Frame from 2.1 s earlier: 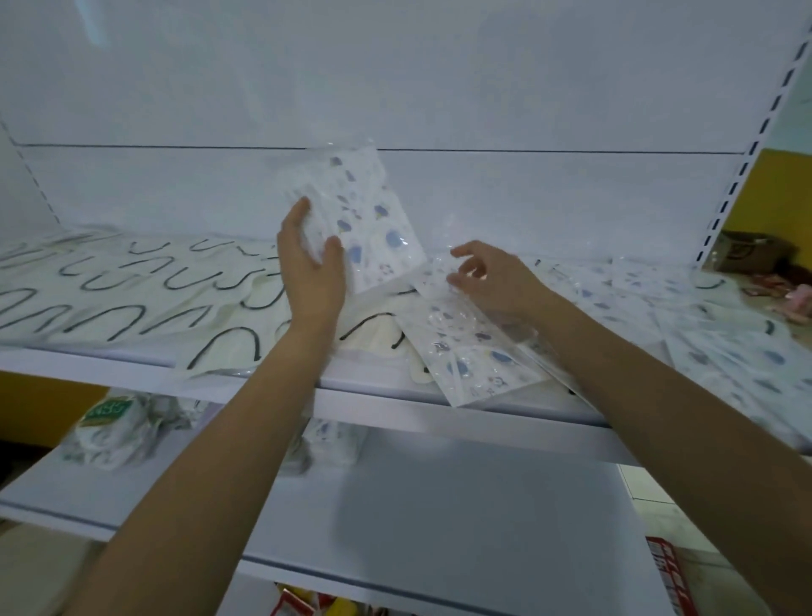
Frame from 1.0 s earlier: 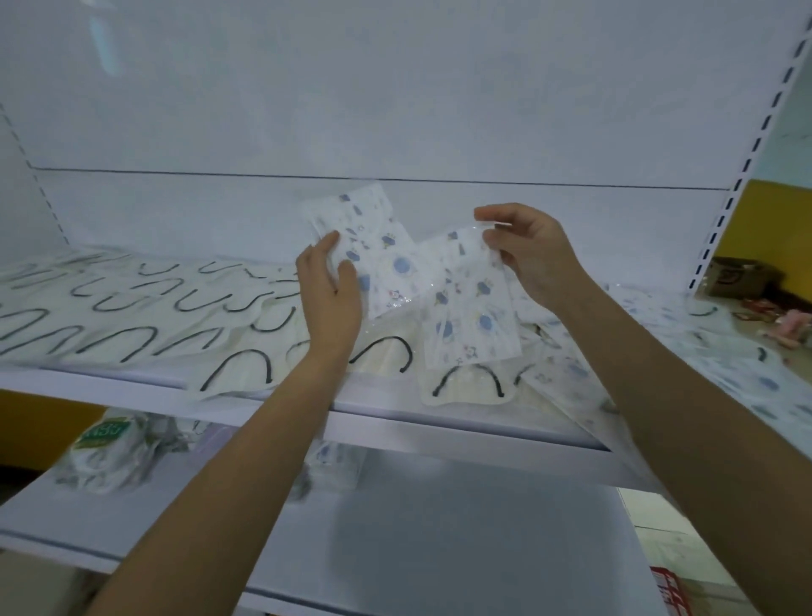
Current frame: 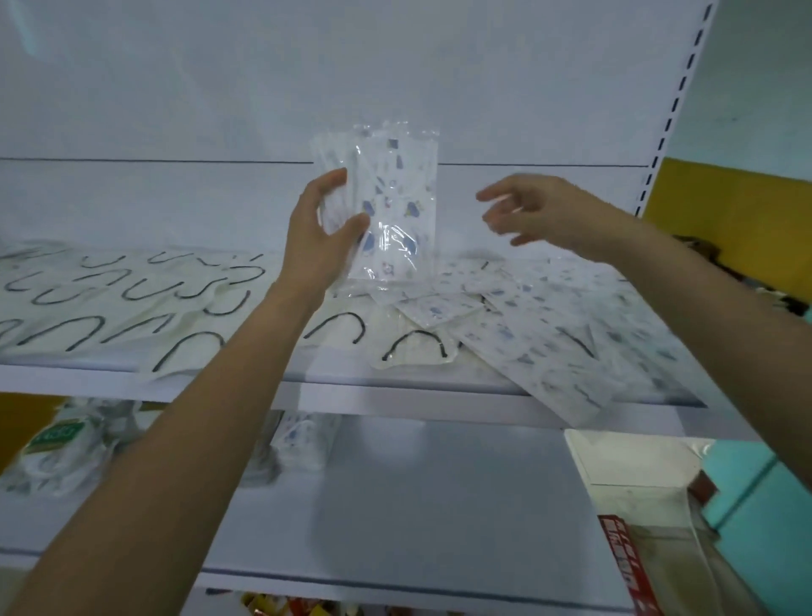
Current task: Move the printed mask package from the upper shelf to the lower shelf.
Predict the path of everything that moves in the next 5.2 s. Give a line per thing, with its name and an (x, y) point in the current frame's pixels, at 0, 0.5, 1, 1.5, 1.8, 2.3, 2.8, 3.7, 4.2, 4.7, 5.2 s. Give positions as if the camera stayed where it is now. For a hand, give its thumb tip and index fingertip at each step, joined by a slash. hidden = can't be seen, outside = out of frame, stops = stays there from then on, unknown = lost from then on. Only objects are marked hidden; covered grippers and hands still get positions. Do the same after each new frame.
stack of printed mask packages: (381, 210) (398, 248) (409, 278) (506, 261) (555, 263) (581, 278) (601, 268) (534, 274) (543, 266) (547, 258) (518, 264)
printed mask package: (395, 212) (410, 249) hidden hidden hidden hidden hidden hidden hidden hidden hidden
printed mask package: (546, 362) (521, 349) (540, 276) (543, 270) hidden hidden hidden hidden hidden hidden hidden
printed mask package: hidden hidden hidden (680, 355) (707, 358) (723, 306) (649, 286) hidden hidden hidden hidden
printed mask package: hidden hidden hidden hidden hidden hidden (662, 339) (703, 263) (566, 267) (564, 263) hidden
printed mask package: hidden hidden hidden hidden hidden hidden hidden hidden (627, 285) (627, 285) (629, 261)
left hand: (363, 216)/(345, 177) (371, 259)/(376, 225) (387, 265)/(387, 243) (501, 275)/(484, 240) (547, 281)/(537, 232) (573, 282)/(553, 232) (598, 277)/(577, 218) (524, 275)/(511, 231) (532, 268)/(516, 228) (537, 259)/(521, 220) (504, 260)/(491, 211)
right hand: (486, 224)/(474, 199) (504, 350)/(497, 298) (559, 245)/(558, 200) (658, 298)/(653, 270) (657, 340)/(666, 309) (720, 272)/(722, 233) (668, 267)/(659, 247) (731, 267)/(737, 217) (683, 247)/(673, 223) (608, 275)/(618, 266) (626, 253)/(608, 230)

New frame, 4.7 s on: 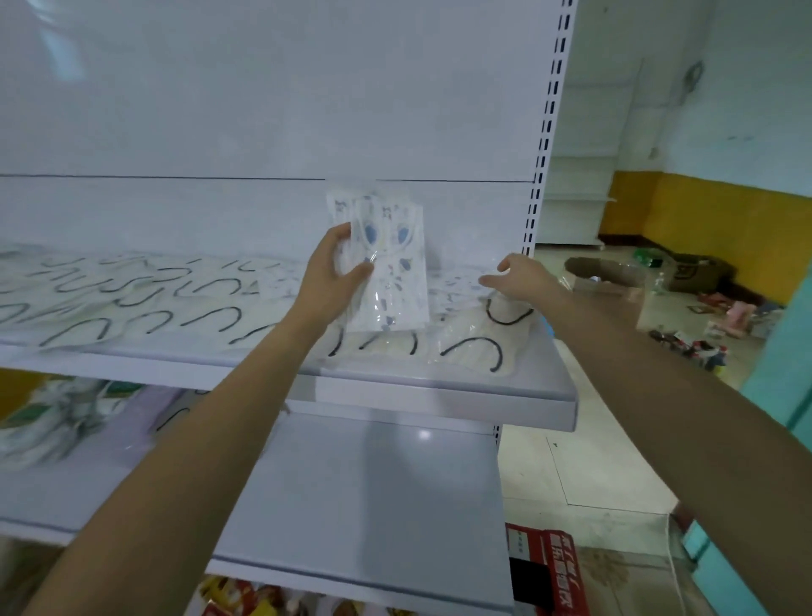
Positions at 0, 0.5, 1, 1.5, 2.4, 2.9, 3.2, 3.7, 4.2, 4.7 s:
stack of printed mask packages: (383, 260) (368, 265) (356, 260) (378, 249) (380, 256) (314, 258) (132, 427) (136, 585) (165, 466) (228, 406)
printed mask package: (463, 286) (466, 265) (486, 242) (392, 249) hidden hidden hidden hidden hidden hidden
left hand: (370, 260)/(360, 226) (349, 262)/(339, 219) (338, 261)/(324, 221) (364, 247)/(347, 199) (359, 276)/(340, 219) (285, 275)/(282, 224) (103, 458)/(102, 401) (111, 602)/(125, 572) (141, 474)/(138, 469) (185, 428)/(194, 408)
right hand: (479, 280)/(498, 273) (495, 260)/(483, 239) (521, 254)/(508, 227) (421, 260)/(439, 224) (399, 275)/(425, 231) (355, 292)/(360, 230) (198, 443)/(181, 385) (148, 602)/(176, 554) (182, 490)/(205, 460) (242, 417)/(260, 399)

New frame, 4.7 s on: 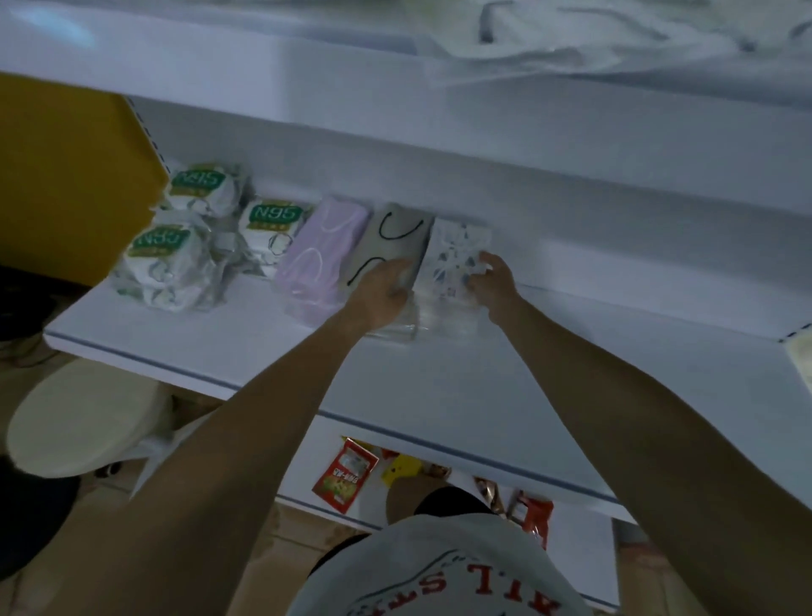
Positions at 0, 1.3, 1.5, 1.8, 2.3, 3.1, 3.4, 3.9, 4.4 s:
stack of printed mask packages: hidden hidden hidden hidden hidden outside (811, 3) outside outside
left hand: (403, 288)/(404, 260) (383, 349)/(388, 316) (390, 424)/(385, 382) (433, 498)/(436, 435) unknown
right hand: (463, 280)/(476, 256) (435, 339)/(447, 299) (426, 434)/(444, 381) (504, 510)/(508, 444) unknown

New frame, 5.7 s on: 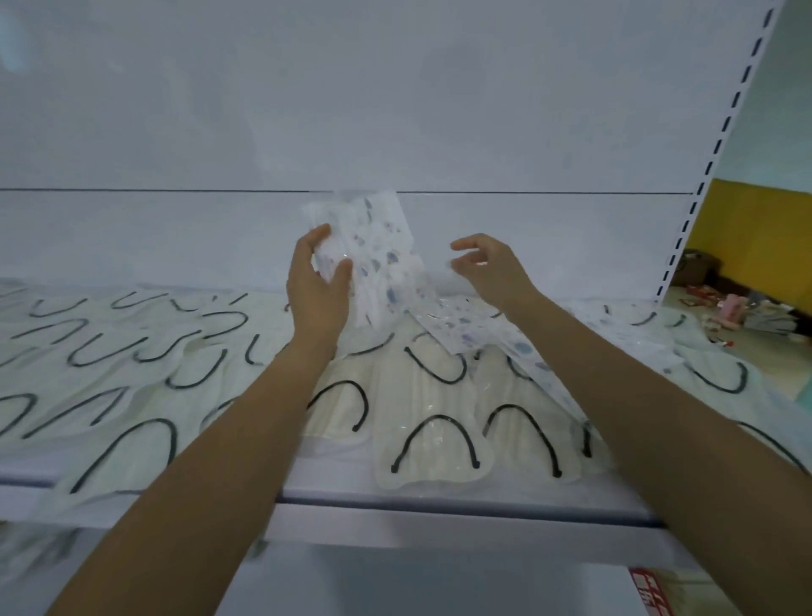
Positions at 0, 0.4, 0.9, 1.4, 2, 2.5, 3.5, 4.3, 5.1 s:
stack of printed mask packages: (372, 258) (332, 247) (339, 256) (376, 231) (483, 274) (479, 272) (420, 273) (459, 274) (449, 241)
printed mask package: (459, 323) (454, 320) (437, 267) (389, 239) hidden hidden hidden hidden hidden
printed mask package: hidden hidden hidden hidden (598, 329) (631, 254) (427, 269) hidden hidden
printed mask package: hidden hidden hidden (549, 364) (549, 364) (549, 364) (565, 319) (468, 270) hidden
printed mask package: hidden hidden hidden hidden hidden (625, 348) hidden (585, 345) (579, 248)
left hand: (344, 261)/(327, 228) (292, 257)/(289, 227) (314, 262)/(300, 229) (349, 236)/(343, 202) (458, 264)/(457, 237) (461, 259)/(456, 234) (397, 275)/(398, 244) (430, 285)/(438, 250) (431, 225)/(432, 205)
right hand: (450, 259)/(449, 249) (444, 325)/(463, 288) (467, 251)/(453, 240) (451, 208)/(446, 195) (603, 347)/(616, 313) (648, 270)/(664, 219) (582, 303)/(578, 263) (593, 344)/(606, 312) (610, 230)/(622, 195)

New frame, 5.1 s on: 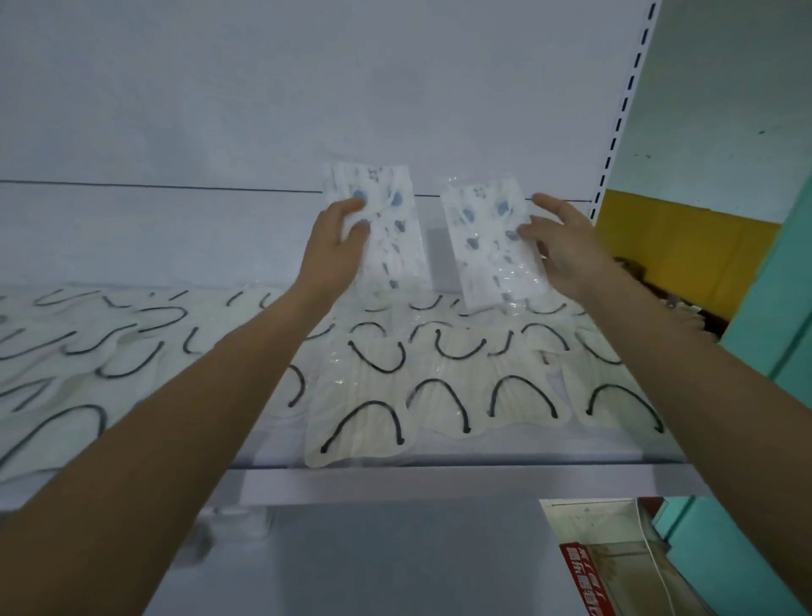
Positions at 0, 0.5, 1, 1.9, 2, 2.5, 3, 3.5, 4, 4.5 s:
stack of printed mask packages: (379, 235) (398, 230) (380, 272) (356, 315) (321, 366) outside outside (190, 489) (222, 465) (225, 466)
printed mask package: (494, 244) (408, 238) hidden hidden hidden hidden hidden hidden hidden hidden
left hand: (363, 221)/(365, 203) (386, 240)/(343, 158) (359, 288)/(351, 238) (310, 338)/(309, 259) (267, 402)/(264, 306) outside outside (170, 509)/(184, 481) (208, 473)/(214, 462) (217, 475)/(224, 463)
right hand: (515, 227)/(526, 199) (428, 233)/(439, 206) (409, 276)/(404, 248) (407, 347)/(388, 283) (376, 417)/(360, 343) outside outside (230, 506)/(240, 475) (246, 471)/(260, 448) (231, 480)/(249, 458)

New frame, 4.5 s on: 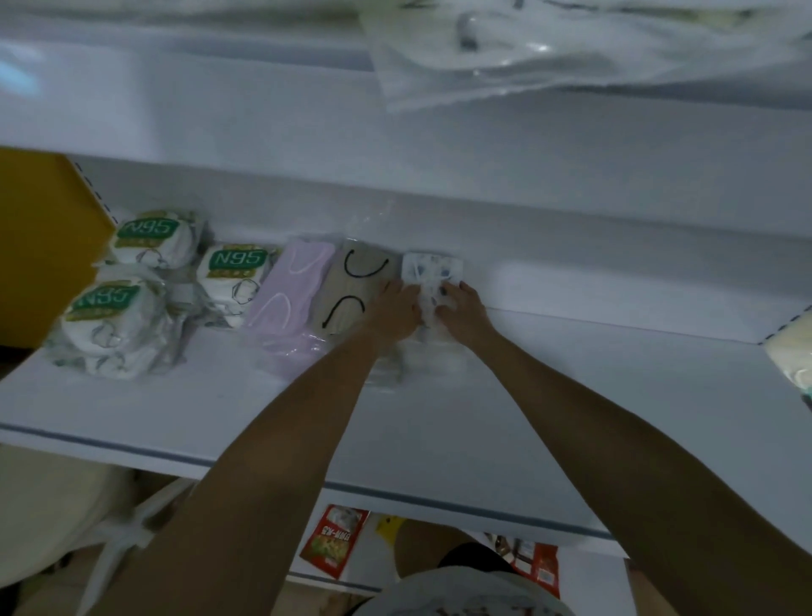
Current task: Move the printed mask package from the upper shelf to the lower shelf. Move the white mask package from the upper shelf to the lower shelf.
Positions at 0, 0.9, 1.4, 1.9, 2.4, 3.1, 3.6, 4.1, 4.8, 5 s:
stack of printed mask packages: (431, 290) (406, 307) (406, 307) hidden hidden hidden hidden hidden hidden hidden
left hand: (410, 301)/(410, 291) (336, 387)/(333, 349) outside unknown
right hand: (427, 309)/(437, 290) (387, 409)/(399, 358) outside unknown

